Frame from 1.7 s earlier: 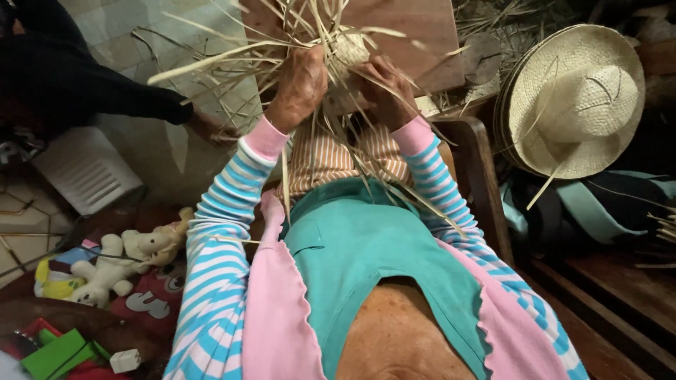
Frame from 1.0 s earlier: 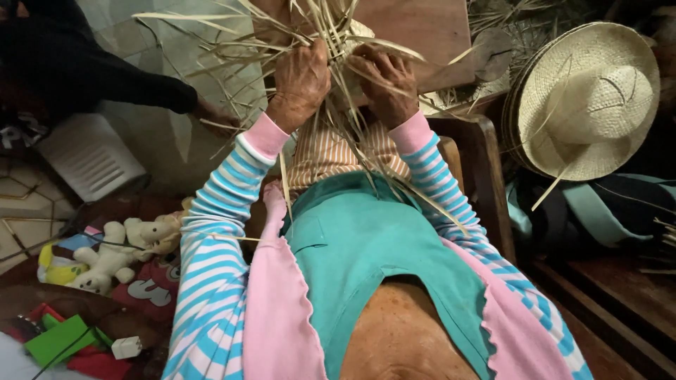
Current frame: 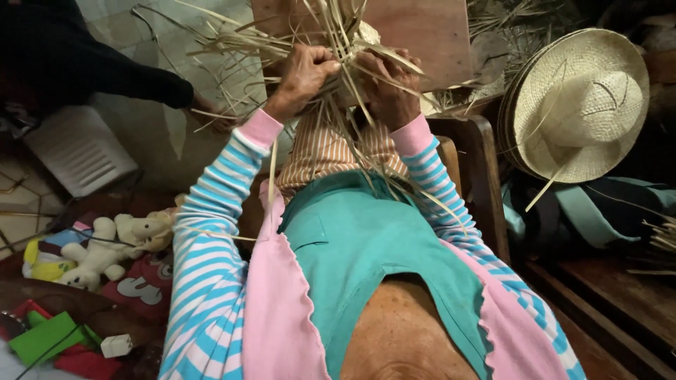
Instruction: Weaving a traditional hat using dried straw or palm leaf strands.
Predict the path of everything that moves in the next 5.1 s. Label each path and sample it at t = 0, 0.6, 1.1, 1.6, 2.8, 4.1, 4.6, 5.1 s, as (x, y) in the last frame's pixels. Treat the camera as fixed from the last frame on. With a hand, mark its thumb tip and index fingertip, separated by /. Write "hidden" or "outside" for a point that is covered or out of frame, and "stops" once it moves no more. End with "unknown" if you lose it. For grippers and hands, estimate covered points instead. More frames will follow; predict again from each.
partly woven straw hat with loose strands: (349, 51) (357, 54) (357, 54) (355, 52) (359, 55) (359, 59) (361, 54) (366, 58)
left hand: (338, 65)/(336, 71) (362, 72)/(352, 81) (358, 72)/(351, 83) (351, 73)/(360, 65) (362, 70)/(367, 63) (357, 69)/(346, 67) (357, 76)/(359, 70) (361, 71)/(354, 79)
right hand: (360, 70)/(358, 57) (359, 66)/(363, 63) (367, 75)/(366, 64) (359, 60)/(361, 51) (372, 63)/(364, 55) (378, 74)/(362, 59) (368, 74)/(377, 76) (383, 70)/(381, 70)

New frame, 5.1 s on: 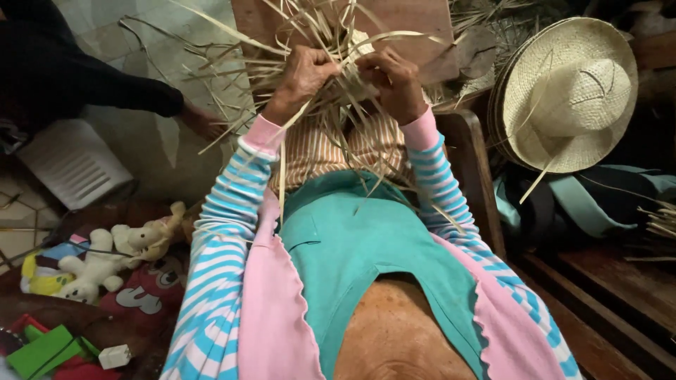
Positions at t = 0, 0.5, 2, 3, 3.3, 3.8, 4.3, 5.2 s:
left hand: (343, 68)/(337, 77) (333, 69)/(332, 76) (327, 72)/(337, 71) (353, 74)/(349, 72) (339, 70)/(339, 78) (352, 76)/(350, 75) (335, 77)/(342, 75) (357, 67)/(352, 59)
right hand: (363, 66)/(361, 66) (348, 73)/(345, 67) (338, 67)/(340, 65) (342, 66)/(351, 66) (340, 82)/(347, 78) (339, 68)/(351, 63) (339, 69)/(342, 67) (352, 64)/(353, 59)

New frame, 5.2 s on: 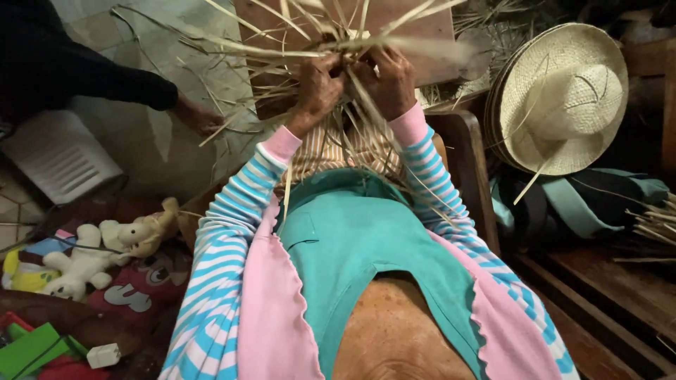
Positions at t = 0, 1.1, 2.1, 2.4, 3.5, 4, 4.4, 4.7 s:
partly woven straw hat with loose strands: (344, 49) (349, 46) (344, 44) (345, 46) (332, 36) (336, 36) stops
left hand: (362, 64)/(356, 55) (351, 61)/(328, 39) (336, 43)/(320, 23) (343, 57)/(326, 50) (348, 57)/(334, 65) (334, 58)/(329, 52) (334, 61)/(335, 53) (347, 64)/(343, 62)
right hand: (357, 60)/(357, 56) (363, 87)/(360, 81) (431, 118)/(410, 115) (372, 69)/(373, 62) (334, 54)/(334, 47) (335, 58)/(339, 53) (333, 60)/(340, 50) (334, 64)/(341, 51)

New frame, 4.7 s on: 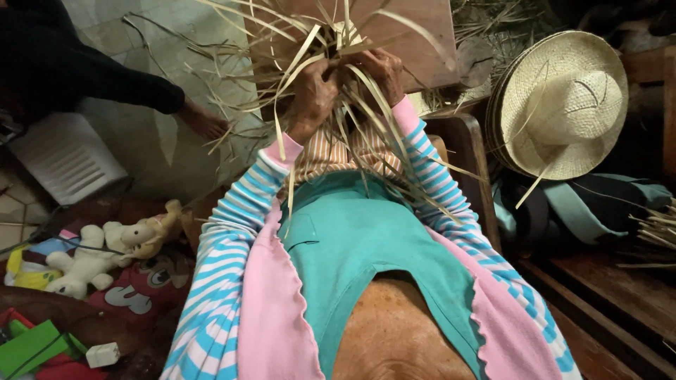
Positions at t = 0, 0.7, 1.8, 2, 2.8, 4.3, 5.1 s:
partly woven straw hat with loose strands: (340, 46) (343, 47) (342, 50) (351, 46) (379, 42) (366, 33) (359, 37)
left hand: (351, 69)/(347, 67) (344, 67)/(344, 66) (352, 65)/(347, 71) (351, 60)/(346, 69) (371, 53)/(369, 60) (358, 45)/(353, 50) (366, 52)/(361, 55)
right hand: (338, 69)/(345, 57) (349, 68)/(346, 59) (341, 61)/(352, 62) (353, 56)/(366, 57) (379, 69)/(382, 72) (386, 53)/(381, 56) (373, 52)/(378, 46)

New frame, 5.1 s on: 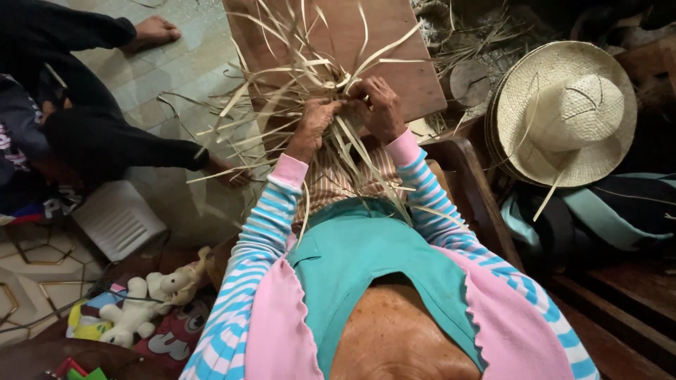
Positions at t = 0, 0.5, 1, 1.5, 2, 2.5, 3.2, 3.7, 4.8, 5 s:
partly woven straw hat with loose strands: (338, 89) (336, 85) (337, 89) (340, 89) (336, 90) (336, 94) (327, 104) (346, 99) (334, 89) (338, 88)
left hand: (348, 99)/(345, 102) (338, 97)/(333, 101) (334, 126)/(329, 109) (332, 102)/(325, 76) (343, 99)/(327, 83) (315, 104)/(330, 88) (329, 131)/(300, 128) (332, 104)/(333, 103) stops
right hand: (349, 100)/(352, 95) (341, 98)/(342, 94) (349, 105)/(344, 101) (346, 108)/(338, 100) (349, 105)/(345, 102) (348, 105)/(351, 98) (345, 113)/(345, 109) (364, 103)/(370, 107) (332, 102)/(333, 100) (336, 113)/(340, 111)

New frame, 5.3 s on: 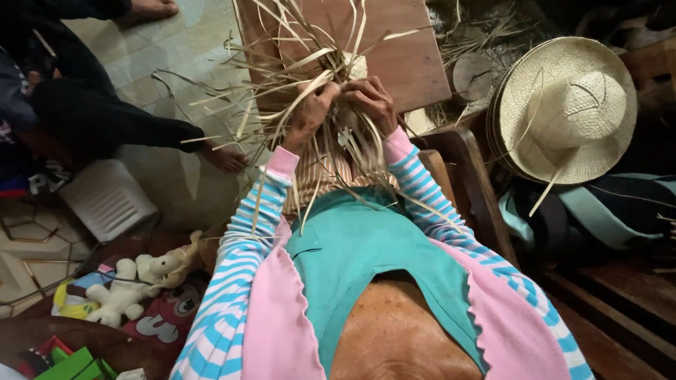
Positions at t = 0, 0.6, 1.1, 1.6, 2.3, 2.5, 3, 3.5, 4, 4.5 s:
partly woven straw hat with loose strands: (344, 72) (342, 72) (344, 71) (341, 70) (340, 72) (340, 73) (334, 67) (331, 71) (338, 74) (355, 83)
left hand: (335, 93)/(337, 89) (341, 90)/(343, 79) (342, 86)/(344, 89) (336, 88)/(332, 81) (339, 83)/(337, 87) (344, 87)/(334, 93) (341, 86)/(332, 79) (334, 110)/(335, 104) (341, 82)/(340, 89) (350, 82)/(341, 96)
right hand: (340, 106)/(342, 100) (341, 79)/(346, 77) (347, 90)/(352, 89) (351, 72)/(356, 76) (354, 97)/(352, 103) (349, 112)/(344, 117) (347, 90)/(346, 87) (336, 84)/(333, 80) (352, 76)/(356, 80) (374, 75)/(371, 76)

